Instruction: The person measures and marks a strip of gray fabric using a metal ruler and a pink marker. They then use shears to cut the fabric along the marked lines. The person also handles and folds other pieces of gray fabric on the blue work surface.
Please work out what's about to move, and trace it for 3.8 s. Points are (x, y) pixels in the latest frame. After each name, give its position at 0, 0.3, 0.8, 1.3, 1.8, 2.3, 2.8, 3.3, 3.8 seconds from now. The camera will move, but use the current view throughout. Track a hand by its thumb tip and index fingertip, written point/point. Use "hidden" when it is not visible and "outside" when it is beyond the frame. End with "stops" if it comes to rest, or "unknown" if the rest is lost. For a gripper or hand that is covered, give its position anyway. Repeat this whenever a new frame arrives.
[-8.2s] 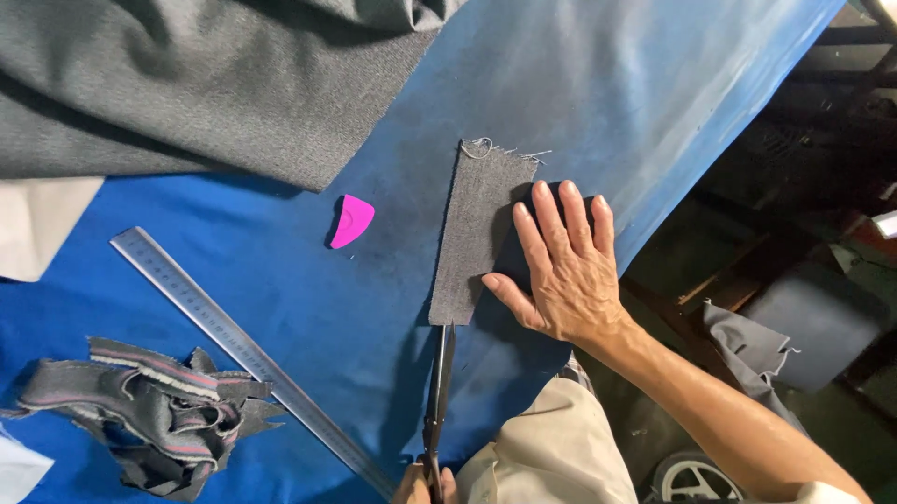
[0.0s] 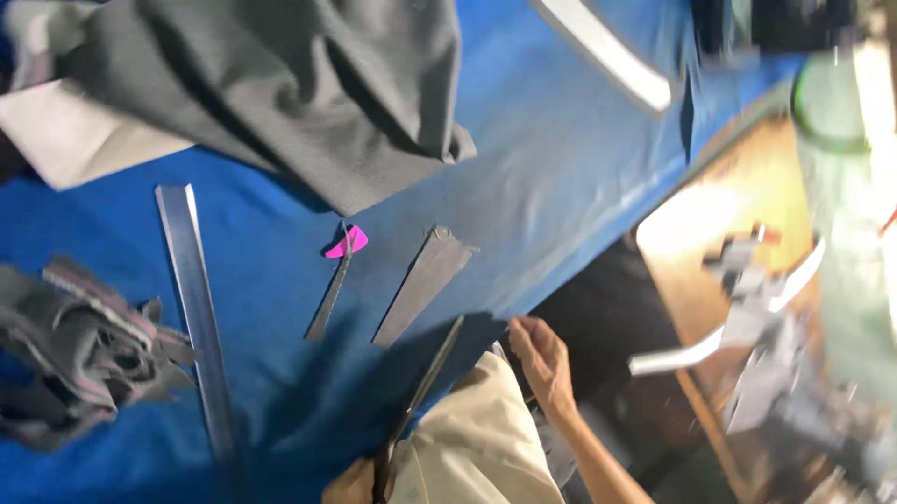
large black-handled shears: (408, 414) (468, 366) (520, 319) (520, 316) (521, 314) (513, 304) (495, 351) (188, 430) (125, 398)
small frayed gray fabric trimming: hidden hidden hidden hidden hidden (452, 228) (498, 256) (208, 364) hidden
left hand: (401, 466)/(398, 466) (485, 428)/(487, 441) (555, 346)/(564, 362) (549, 341)/(559, 353) (549, 333)/(562, 353) (537, 318)/(550, 335) (511, 369)/(522, 397) (256, 448)/(279, 476) (172, 427)/(160, 466)
right hand: (515, 323)/(508, 329) (513, 285)/(508, 297) (478, 250)/(469, 254) (469, 247)/(464, 251) (465, 246)/(466, 258) (466, 245)/(466, 257) (521, 261)/(525, 274) (252, 384)/(260, 355) (415, 301)/(451, 291)

